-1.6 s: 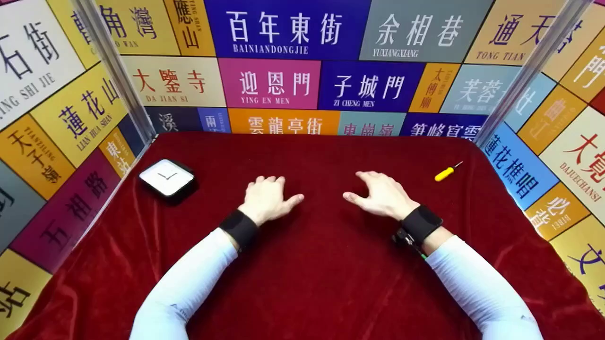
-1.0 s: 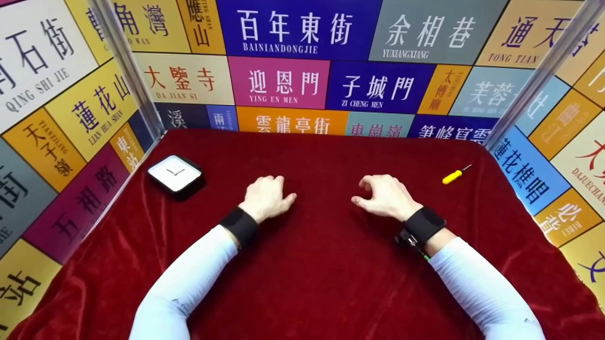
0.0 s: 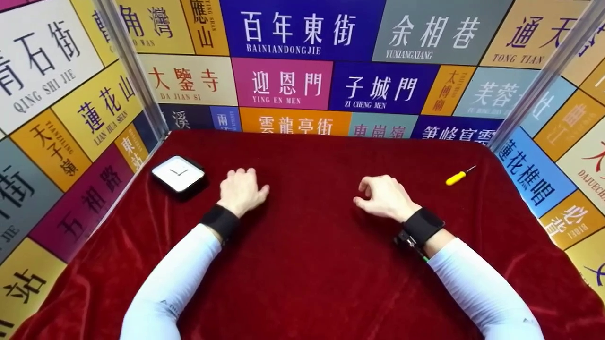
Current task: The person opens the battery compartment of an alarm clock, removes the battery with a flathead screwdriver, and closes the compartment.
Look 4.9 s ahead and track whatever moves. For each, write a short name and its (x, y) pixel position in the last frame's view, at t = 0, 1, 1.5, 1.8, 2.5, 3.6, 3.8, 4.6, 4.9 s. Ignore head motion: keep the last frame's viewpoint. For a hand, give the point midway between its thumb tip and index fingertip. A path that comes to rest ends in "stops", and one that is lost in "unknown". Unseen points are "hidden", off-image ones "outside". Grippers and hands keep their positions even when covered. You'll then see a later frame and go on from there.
black alarm clock with white face: (180, 177) (180, 177) (180, 177) (180, 177) (178, 175) (176, 174) (174, 174) (182, 168) (197, 166)
left hand: (265, 178) (229, 167) (213, 167) (205, 166) (195, 163) (189, 166) (188, 167) (194, 168) (205, 166)
right hand: (364, 192) (356, 192) (337, 191) (327, 192) (305, 194) (293, 198) (292, 198) (286, 194) (284, 191)

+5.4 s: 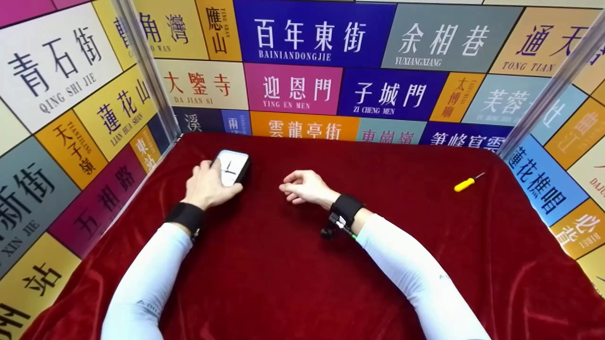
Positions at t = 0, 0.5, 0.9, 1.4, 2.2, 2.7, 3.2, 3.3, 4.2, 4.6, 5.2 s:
black alarm clock with white face: (231, 169) (252, 176) (271, 180) (278, 177) (289, 171) (304, 170) (316, 172) (318, 173) (334, 182) (344, 191) (345, 196)
left hand: (237, 169) (256, 174) (270, 180) (271, 176) (284, 171) (293, 166) (306, 168) (308, 168) (319, 171) (330, 181) (332, 184)
right hand: (288, 182) (286, 169) (290, 166) (300, 167) (316, 163) (334, 160) (344, 164) (346, 164) (363, 184) (366, 197) (367, 194)

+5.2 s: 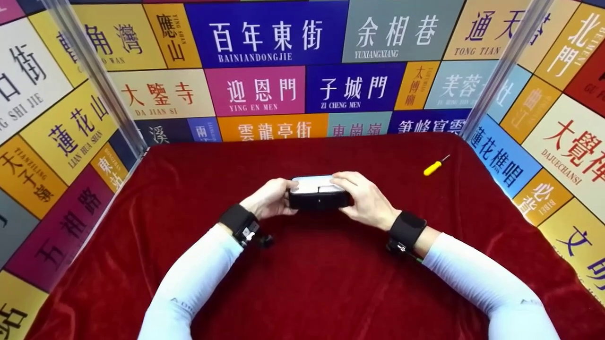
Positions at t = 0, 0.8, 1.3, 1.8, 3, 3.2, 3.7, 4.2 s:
black battery cover: hidden hidden hidden (318, 183) (319, 186) (319, 191) (320, 197) (318, 201)
left hand: (306, 182) (304, 173) (313, 175) (313, 177) (313, 187) (314, 192) (315, 200) (317, 200)

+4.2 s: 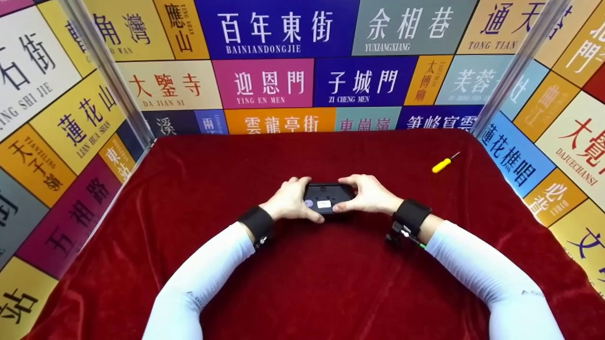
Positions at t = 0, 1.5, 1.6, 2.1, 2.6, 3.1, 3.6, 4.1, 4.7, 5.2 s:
black battery cover: (324, 196) (325, 195) (325, 196) (325, 192) (326, 186) (342, 178) (366, 169) (389, 172) (397, 187) (398, 190)
right hand: (343, 190) (329, 188) (329, 189) (328, 185) (333, 177) (349, 171) (373, 162) (396, 164) (408, 179) (407, 183)

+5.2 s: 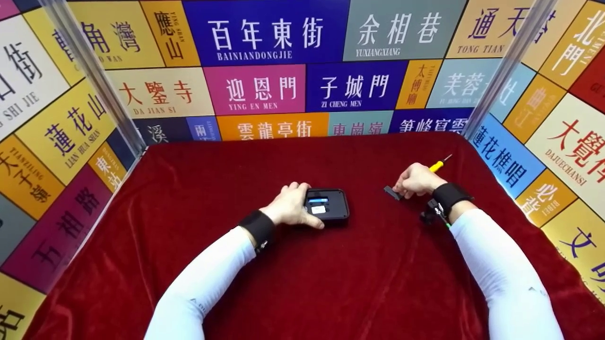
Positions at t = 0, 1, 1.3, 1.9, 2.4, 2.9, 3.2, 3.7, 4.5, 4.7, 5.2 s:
yellow-handled flathead screwdriver: (440, 164) (440, 164) (440, 164) (440, 164) (440, 164) (435, 167) (433, 166) (429, 165) (423, 155) (421, 152) (415, 147)
right hand: (401, 187) (410, 172) (415, 161) (430, 164) (437, 167) (434, 167) (431, 166) (427, 163) (424, 148) (423, 143) (418, 135)

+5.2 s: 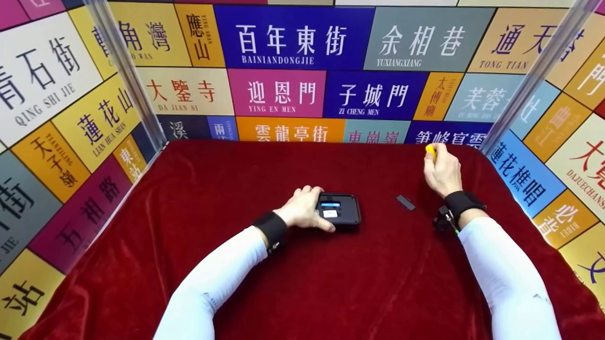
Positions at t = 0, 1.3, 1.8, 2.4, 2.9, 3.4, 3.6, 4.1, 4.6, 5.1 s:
yellow-handled flathead screwdriver: (432, 158) (416, 162) (408, 168) (394, 170) (382, 174) (369, 176) (364, 179) (353, 181) (349, 183) (343, 185)
right hand: (435, 146) (423, 137) (415, 142) (402, 148) (394, 151) (380, 155) (374, 157) (363, 161) (357, 163) (349, 165)

